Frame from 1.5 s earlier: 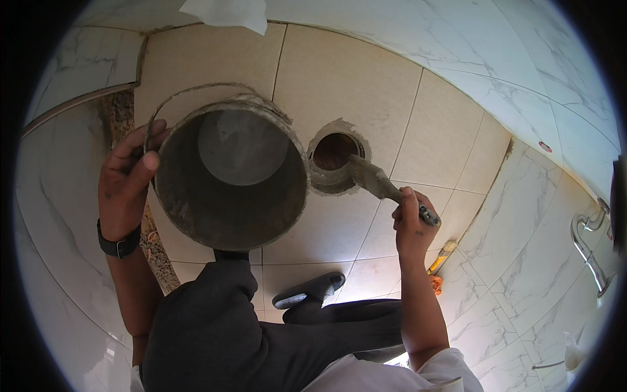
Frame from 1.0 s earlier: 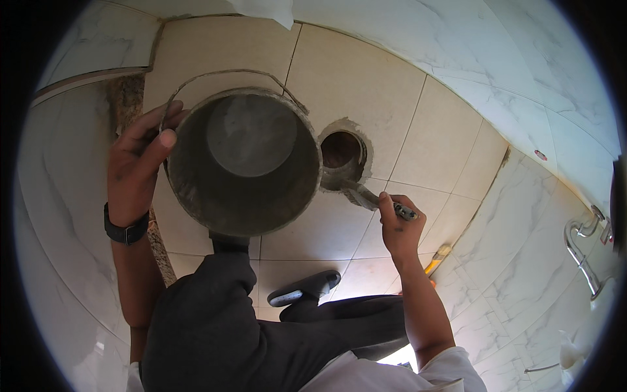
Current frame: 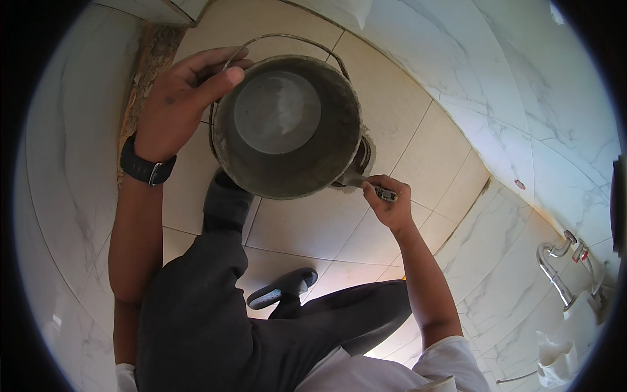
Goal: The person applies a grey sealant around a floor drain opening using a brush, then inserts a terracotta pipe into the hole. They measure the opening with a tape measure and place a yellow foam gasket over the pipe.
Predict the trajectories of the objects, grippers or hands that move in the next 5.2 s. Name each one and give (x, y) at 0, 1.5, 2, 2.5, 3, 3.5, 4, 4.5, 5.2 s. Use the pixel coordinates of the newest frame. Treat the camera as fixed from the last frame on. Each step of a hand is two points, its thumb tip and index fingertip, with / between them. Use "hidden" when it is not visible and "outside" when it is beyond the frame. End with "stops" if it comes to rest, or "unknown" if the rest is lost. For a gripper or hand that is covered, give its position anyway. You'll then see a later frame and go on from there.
cement-stained bucket with wire handle: (286, 127) (291, 124) (289, 123) (291, 123) (288, 123) (289, 120) (271, 116) (251, 93) (293, 116)
grey cement-covered paintbrush: (363, 183) (368, 176) (383, 141) (378, 169) (393, 163) (409, 160) (406, 162) (392, 172) (409, 173)
left hand: (236, 71)/(239, 52) (240, 62)/(236, 53) (244, 57)/(239, 46) (243, 55)/(243, 46) (240, 58)/(241, 47) (241, 62)/(240, 44) (223, 56)/(224, 42) (208, 40)/(212, 29) (247, 65)/(249, 46)
right hand: (367, 183)/(367, 183) (357, 178)/(360, 174) (380, 128)/(388, 130) (394, 161)/(394, 165) (407, 160)/(404, 162) (426, 162)/(421, 163) (422, 162)/(416, 166) (414, 169)/(399, 184) (429, 175)/(415, 177)

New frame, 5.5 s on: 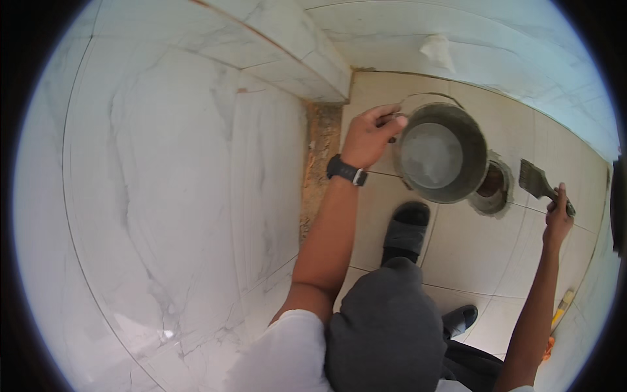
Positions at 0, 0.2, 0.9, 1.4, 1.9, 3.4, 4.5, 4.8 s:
cement-stained bucket with wire handle: (441, 153) (433, 150) (403, 138) (403, 135) (398, 131) (430, 150) (442, 155) (443, 154)
grey cement-covered paintbrush: (545, 188) (532, 186) (499, 161) (496, 170) (495, 166) (504, 197) (531, 186) (545, 181)
left hand: (403, 121)/(397, 110) (385, 116)/(380, 105) (347, 95)/(348, 93) (346, 92)/(348, 93) (344, 90)/(343, 90) (379, 114)/(378, 110) (394, 103)/(398, 113) (396, 103)/(400, 113)
right hand: (560, 186)/(553, 190) (556, 186)/(546, 194) (539, 163)/(528, 189) (541, 178)/(523, 199) (521, 178)/(505, 196) (533, 195)/(523, 203) (547, 192)/(542, 193) (572, 194)/(560, 195)

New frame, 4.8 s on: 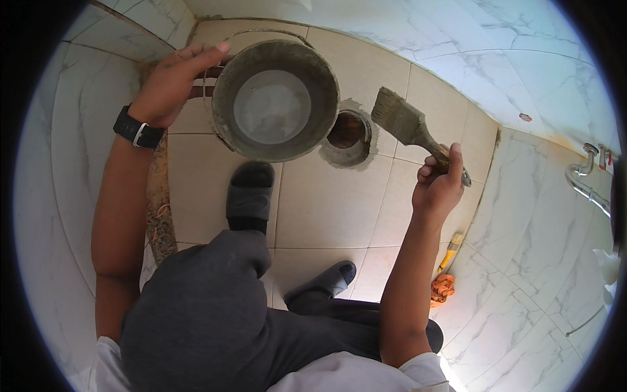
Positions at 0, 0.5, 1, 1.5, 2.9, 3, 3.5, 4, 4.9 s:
cement-stained bucket with wire handle: (275, 100) (266, 98) (269, 94) (311, 113) (483, 251) (482, 249) (472, 239) stops
grey cement-covered paintbrush: (418, 132) (283, 100) (246, 96) (462, 236) (462, 236) (462, 236) (462, 236) hidden hidden
left hand: (224, 45)/(232, 58) (226, 49)/(225, 64) (211, 52)/(207, 68) (224, 33)/(211, 56) (484, 228)/(476, 223) (482, 226)/(474, 221) (478, 223)/(466, 207) unknown
right hand: (458, 146)/(440, 147) (276, 97)/(297, 100) (276, 114)/(288, 101) (447, 289)/(450, 287) (411, 299)/(408, 298) (414, 298)/(412, 297) (463, 300)/(461, 300) unknown

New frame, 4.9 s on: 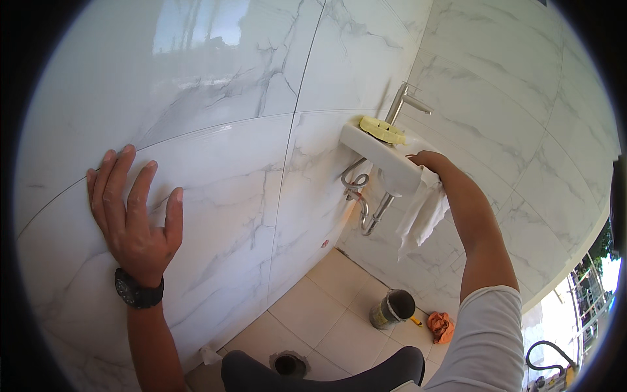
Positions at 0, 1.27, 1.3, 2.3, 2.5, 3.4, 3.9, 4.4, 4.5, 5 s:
short terracotta-orange pipe: (412, 158) (413, 157) (412, 157) (453, 242) (364, 345) (298, 342) (296, 327) (307, 332) (307, 333) (308, 362)
left hand: (166, 188)/(151, 163) (168, 189)/(155, 167) (169, 189)/(156, 167) (221, 359)/(214, 355) (230, 383)/(220, 374) (296, 341)/(277, 324) (301, 327)/(291, 314) (306, 325)/(299, 321) (303, 330)/(280, 320) (251, 390)/(216, 371)
right hand: (405, 168)/(408, 166) (410, 165)/(409, 158) (411, 165)/(411, 158) (473, 246)/(470, 236) (378, 334)/(375, 329) (312, 336)/(310, 329) (320, 320)/(317, 314) (325, 341)/(313, 314) (322, 345)/(313, 316) (315, 374)/(309, 348)

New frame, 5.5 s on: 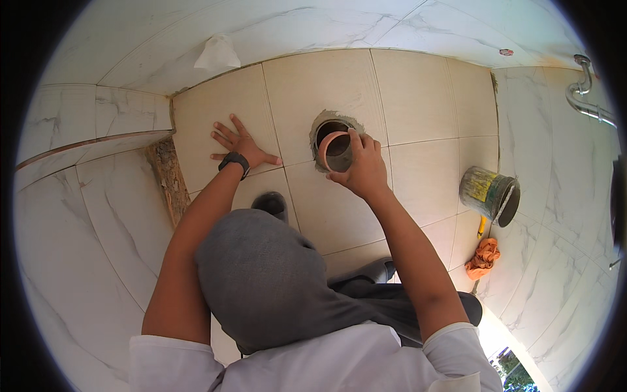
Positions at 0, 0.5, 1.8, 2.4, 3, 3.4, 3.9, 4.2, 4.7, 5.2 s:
right hand: (333, 177)/(354, 130) (330, 172)/(352, 129) (338, 170)/(371, 131) (326, 168)/(357, 131) (325, 170)/(357, 133) (324, 169)/(356, 133) (325, 168)/(355, 134) (324, 169)/(354, 133) (372, 160)/(371, 130) (355, 170)/(329, 132)

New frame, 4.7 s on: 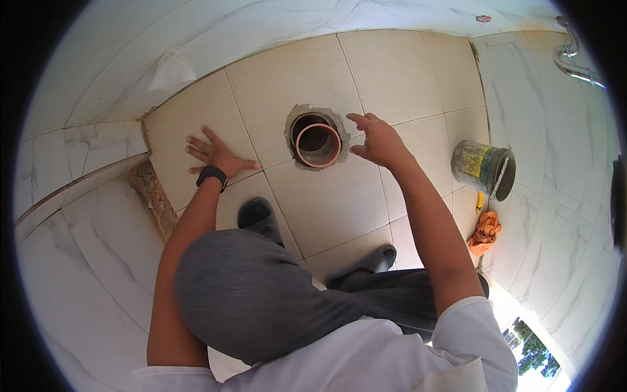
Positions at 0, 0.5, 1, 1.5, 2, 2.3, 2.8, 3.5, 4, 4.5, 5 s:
right hand: (354, 150)/(349, 117) (338, 162)/(305, 127) (330, 156)/(309, 130) (333, 163)/(308, 131) (347, 140)/(322, 116) (342, 130)/(335, 126) (341, 129)/(336, 125) (314, 160)/(303, 132) (306, 156)/(299, 134) (343, 132)/(338, 109) (333, 156)/(319, 126)

